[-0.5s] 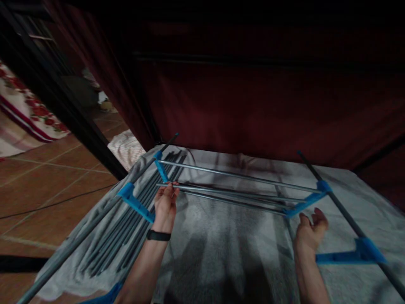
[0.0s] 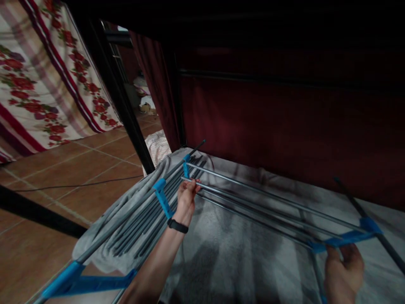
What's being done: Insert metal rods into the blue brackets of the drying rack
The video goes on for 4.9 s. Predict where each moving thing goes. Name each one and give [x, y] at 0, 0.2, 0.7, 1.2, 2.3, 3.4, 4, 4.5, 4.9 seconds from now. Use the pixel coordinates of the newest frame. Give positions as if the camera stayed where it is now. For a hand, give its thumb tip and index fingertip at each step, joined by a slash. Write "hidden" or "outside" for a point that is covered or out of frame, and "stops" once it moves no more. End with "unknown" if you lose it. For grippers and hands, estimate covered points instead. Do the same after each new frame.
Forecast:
silver metal rod: [247, 203] [249, 202] [246, 202] [244, 196] [241, 195] [238, 194] stops
metal drying rack with blue brackets: [252, 188] [251, 188] [249, 187] [249, 187] [244, 187] stops
left hand: [198, 180]/[193, 186] [198, 178]/[193, 185] [198, 177]/[194, 182] [193, 177]/[192, 181] [194, 173]/[192, 170] [187, 170]/[190, 173] stops

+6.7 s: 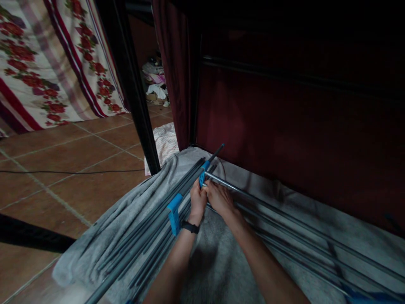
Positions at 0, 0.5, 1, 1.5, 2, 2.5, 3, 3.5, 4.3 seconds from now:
silver metal rod: [256, 230] [256, 230] [252, 226] [254, 220] [253, 221] [253, 220] [252, 219] [251, 217] [289, 231]
metal drying rack with blue brackets: [261, 203] [261, 203] [259, 202] [261, 201] [259, 202] [259, 202] [259, 201] [258, 202] [274, 215]
left hand: [204, 188]/[205, 177] [202, 194]/[197, 181] [201, 204]/[200, 192] [202, 199]/[199, 191] [201, 198]/[201, 192] [201, 198]/[201, 192] [202, 197]/[203, 193] [202, 197]/[204, 196] [211, 208]/[201, 190]
right hand: [207, 188]/[204, 187] [212, 214]/[205, 202] [231, 218]/[227, 214] [232, 215]/[228, 211] [232, 216]/[228, 211] [231, 215]/[228, 210] [232, 216]/[228, 212] [231, 216]/[228, 212] [249, 222]/[245, 216]

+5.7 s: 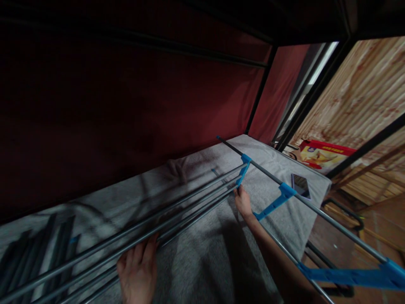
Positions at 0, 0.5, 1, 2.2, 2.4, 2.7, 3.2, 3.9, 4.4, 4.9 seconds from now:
silver metal rod: [173, 230] [172, 231] [172, 231] [171, 232] [172, 232] [171, 232] [185, 221] stops
silver metal rod: [175, 236] [175, 236] [175, 236] [175, 236] [175, 236] [175, 236] [173, 241] [166, 250] [169, 245] [174, 239]
left hand: [148, 253]/[157, 234] [147, 250]/[156, 234] [147, 253]/[157, 236] [149, 250]/[157, 234] [150, 250]/[158, 231] [154, 257]/[160, 238] [119, 297]/[127, 285] outside outside outside
right hand: [234, 189]/[235, 192] [233, 188]/[234, 192] [233, 189]/[233, 191] [231, 188]/[231, 190] [232, 188]/[231, 190] [233, 191]/[232, 192] [226, 211]/[224, 204] [205, 236]/[198, 228] [186, 248]/[176, 246] [185, 241]/[180, 239]

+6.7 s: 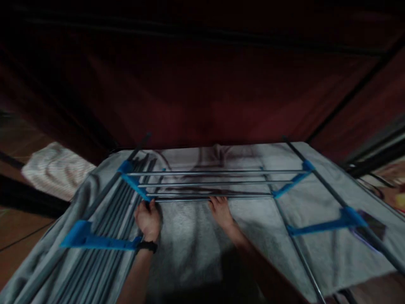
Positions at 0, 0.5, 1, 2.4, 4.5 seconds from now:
silver metal rod: [213, 193] [213, 193] [221, 185] [207, 201] [216, 190]
left hand: [153, 200]/[152, 201] [193, 218]/[197, 207] [211, 188]/[217, 183] [197, 211]/[207, 202] [209, 200]/[212, 194]
right hand: [210, 203]/[208, 199] [220, 207]/[217, 195] [220, 207]/[217, 195] [268, 190]/[267, 194] [246, 210]/[246, 193]

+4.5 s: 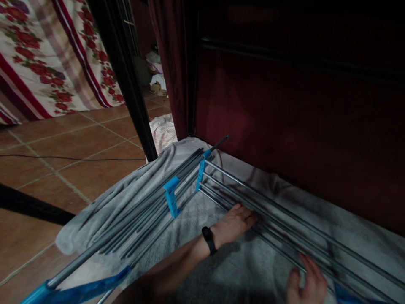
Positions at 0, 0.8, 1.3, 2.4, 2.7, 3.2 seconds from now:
metal drying rack with blue brackets: [261, 195] [259, 194] [257, 194] [257, 195] [257, 195] [265, 203]
left hand: [251, 225]/[257, 221] [202, 186]/[199, 174] [201, 183]/[202, 180] [202, 185]/[203, 182] [202, 185]/[203, 182] [223, 208]/[226, 200]
right hand: [292, 273]/[301, 253] [272, 243]/[267, 225] [270, 240]/[265, 226] [266, 240]/[261, 226] [269, 237]/[264, 225] [268, 231]/[263, 221]

